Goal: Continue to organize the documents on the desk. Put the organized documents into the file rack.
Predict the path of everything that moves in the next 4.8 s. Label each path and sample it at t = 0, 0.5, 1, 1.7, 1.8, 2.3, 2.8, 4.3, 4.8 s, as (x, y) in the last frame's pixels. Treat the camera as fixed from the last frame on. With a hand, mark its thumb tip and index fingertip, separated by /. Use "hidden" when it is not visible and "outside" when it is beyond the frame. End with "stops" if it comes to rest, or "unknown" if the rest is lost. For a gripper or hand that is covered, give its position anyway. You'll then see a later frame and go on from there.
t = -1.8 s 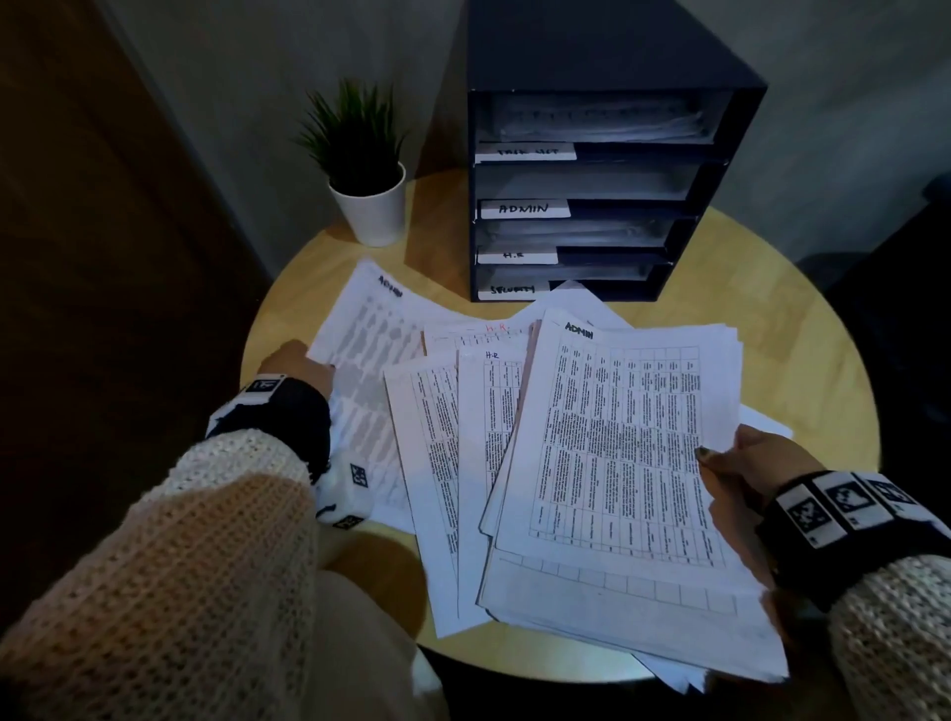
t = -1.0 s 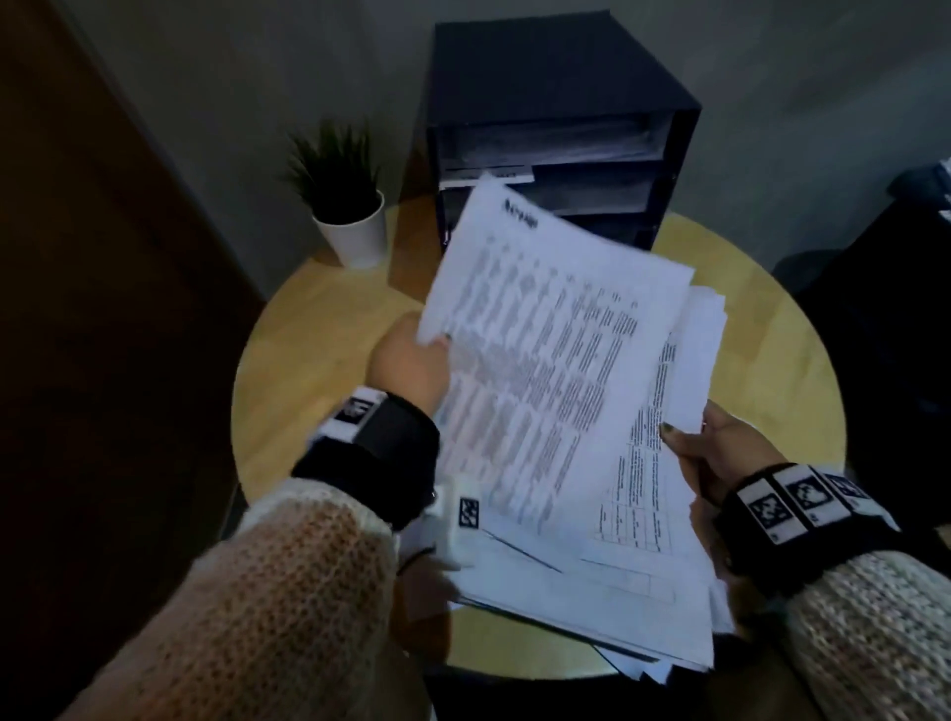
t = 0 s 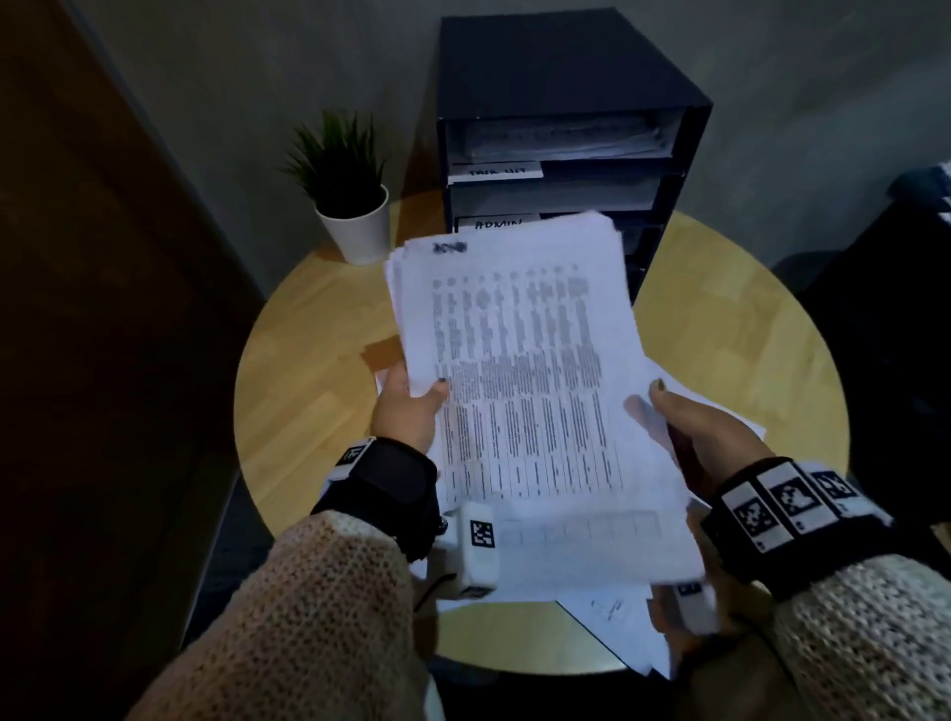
stack of ADMIN papers: (535, 401) (515, 345) (566, 284) (565, 335) (569, 327) (558, 334) (563, 340) (553, 247) (550, 213)
left hand: (442, 378)/(426, 358) (440, 377)/(403, 362) (434, 357)/(431, 343) (449, 366)/(429, 353) (439, 348)/(421, 334) (424, 346)/(392, 307) (418, 358)/(413, 317) (475, 246)/(471, 285) (499, 214)/(492, 224)
right hand: (650, 375)/(624, 390) (626, 383)/(608, 381) (702, 328)/(724, 316) (667, 360)/(682, 346) (675, 350)/(691, 331) (673, 355)/(689, 332) (706, 280)/(725, 236) (608, 248)/(602, 257) (621, 226)/(615, 223)

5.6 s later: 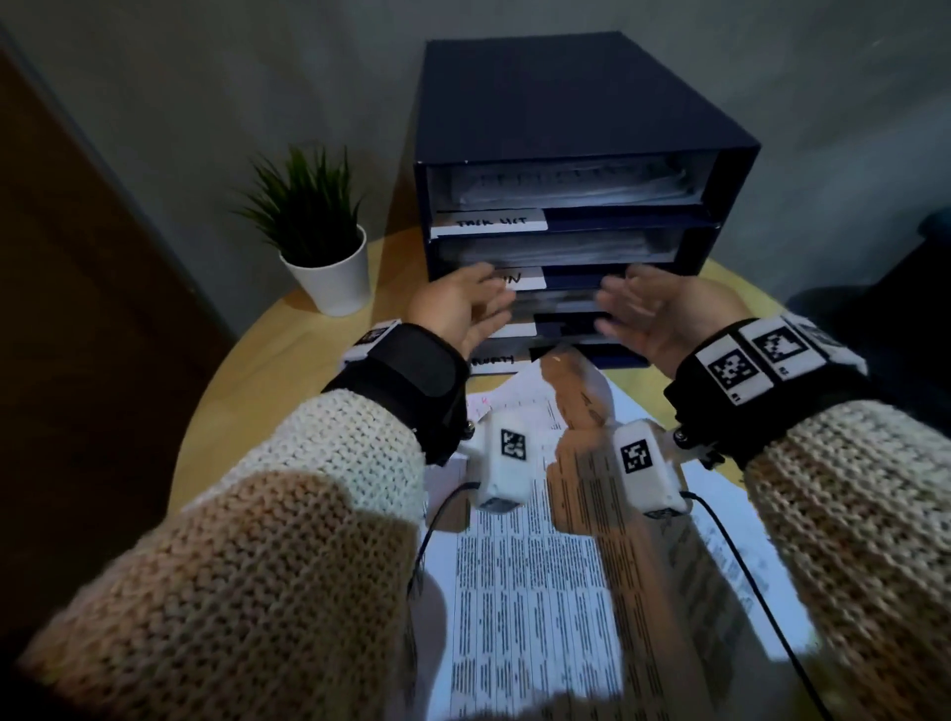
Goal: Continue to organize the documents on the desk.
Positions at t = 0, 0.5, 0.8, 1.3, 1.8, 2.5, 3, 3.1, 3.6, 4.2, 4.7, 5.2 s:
printed papers headed H.R. in blue: (542, 565) (542, 565) (555, 571) (556, 571) (558, 550) (573, 561) (569, 549) (572, 529) (579, 514) (572, 515) (576, 500) (456, 469)
sheet headed HR in black: (401, 591) (401, 591) (401, 591) (414, 554) (418, 499) hidden hidden hidden hidden hidden hidden hidden
sheet headed H.R. in red: (505, 413) (505, 413) (505, 413) (505, 413) (477, 439) (441, 473) (441, 444) (439, 442) (434, 437) (425, 403) hidden hidden
left hand: (497, 296)/(502, 281) (435, 529)/(431, 483) (481, 541)/(449, 516) (384, 494)/(382, 474) (373, 456)/(386, 450) (412, 486)/(406, 469) (396, 468)/(411, 471) (374, 457)/(387, 453) (367, 455)/(386, 443) (391, 444)/(398, 460) (444, 452)/(468, 446) (355, 457)/(348, 423)
right hand: (621, 283)/(621, 271) (682, 507)/(672, 515) (665, 536)/(674, 502) (668, 519)/(668, 545) (663, 510)/(675, 540) (661, 516)/(668, 507) (664, 514)/(697, 542) (669, 502)/(702, 532) (673, 487)/(695, 511) (665, 472)/(692, 501) (665, 469)/(650, 470) (629, 498)/(632, 463)

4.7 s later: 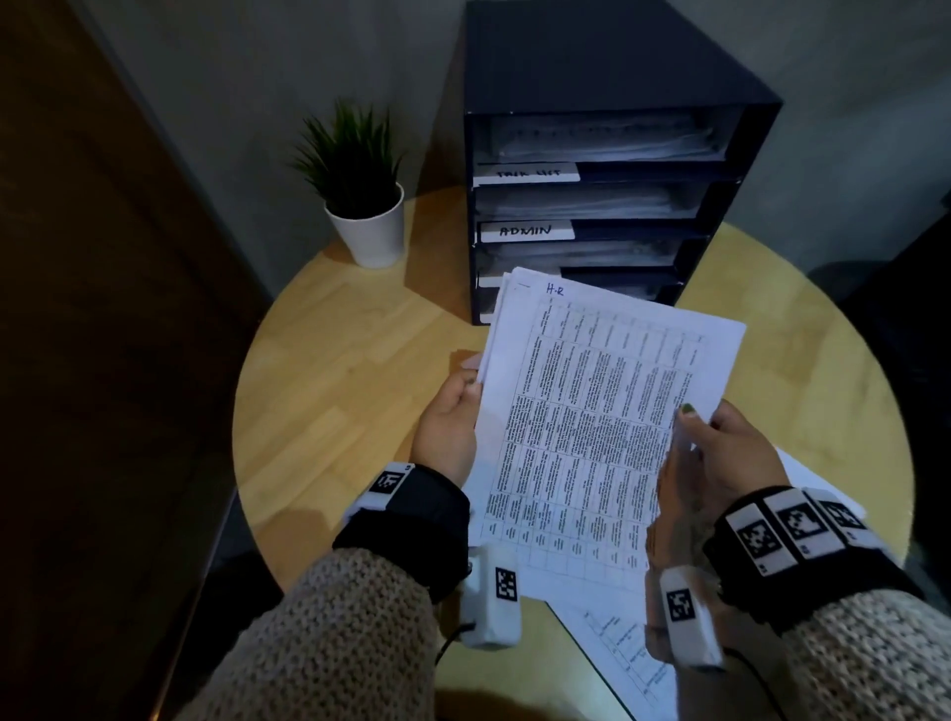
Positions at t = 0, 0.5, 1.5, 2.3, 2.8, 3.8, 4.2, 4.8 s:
printed papers headed H.R. in blue: (591, 434) (483, 407) (586, 417) (635, 472) (627, 476) (624, 482) (636, 470) (653, 428)
sheet with large TASK LIST heading: hidden hidden hidden (467, 433) (505, 465) (421, 369) (443, 319) (476, 436)
Security sheet with red mark: (622, 360) (622, 360) hidden (552, 326) (598, 347) stops
left hand: (479, 379)/(499, 375) (398, 383)/(391, 355) (485, 381)/(476, 354) (544, 411)/(555, 420) (529, 420)/(502, 411) (302, 369)/(316, 340) (325, 361)/(312, 340) (390, 426)/(385, 423)
right hand: (674, 405)/(661, 406) (640, 429)/(645, 403) (683, 402)/(670, 382) (722, 461)/(728, 449) (711, 468)/(716, 446) (715, 469)/(716, 450) (722, 446)/(729, 453) (739, 439)/(725, 423)

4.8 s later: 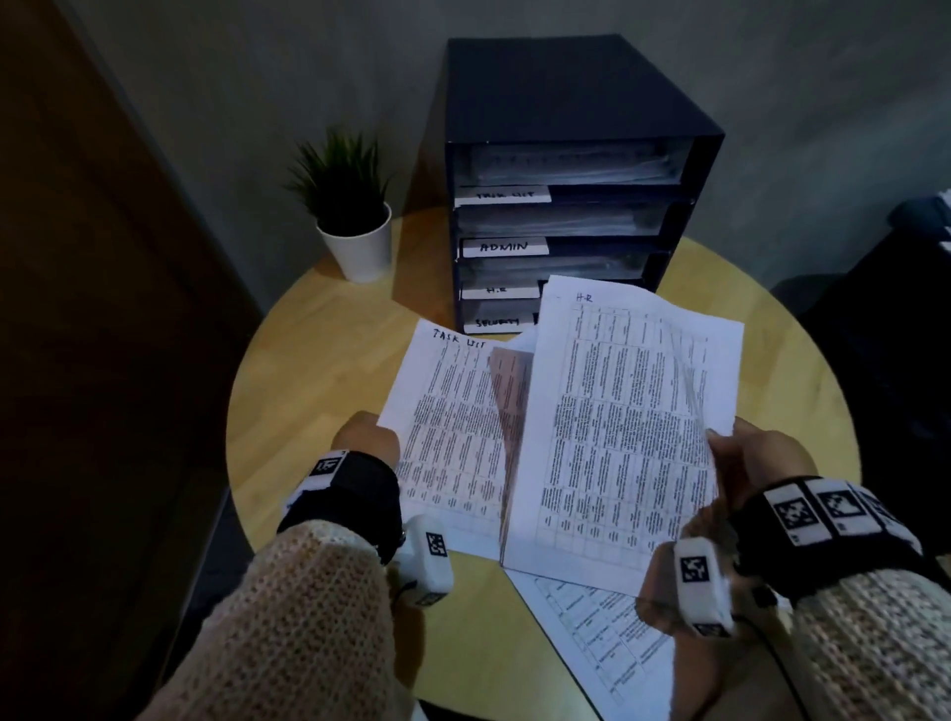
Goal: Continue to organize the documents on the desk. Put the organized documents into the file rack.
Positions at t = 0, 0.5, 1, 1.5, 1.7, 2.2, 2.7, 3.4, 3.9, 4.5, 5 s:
printed papers headed H.R. in blue: (624, 428) (570, 406) (557, 362) (554, 306) (557, 294) (545, 267) (548, 267) stops
sheet with large TASK LIST heading: (461, 439) (510, 429) (510, 429) (510, 429) (510, 429) (510, 429) (510, 429) (510, 429) (519, 490) (542, 505) (562, 524)
sheet with small TASK LIST heading: (609, 632) (609, 632) (609, 632) (609, 632) (609, 632) (609, 632) (609, 632) (609, 632) (609, 632) (681, 470) (622, 421)
left hand: (379, 431)/(374, 429) (498, 405)/(498, 389) (488, 384)/(487, 367) (487, 317)/(475, 309) (490, 277)/(478, 294) (505, 275)/(504, 267) (506, 292)/(513, 271) (495, 337)/(519, 320) (496, 480)/(507, 437) (500, 468)/(453, 425) (522, 459)/(506, 435)
right hand: (701, 436)/(690, 422) (643, 396)/(638, 391) (638, 329)/(651, 346) (613, 331)/(618, 346) (623, 323)/(621, 326) (601, 269)/(605, 262) (602, 278)/(600, 265) (616, 328)/(608, 323) (572, 462)/(575, 419) (618, 432)/(628, 402) (657, 440)/(673, 410)

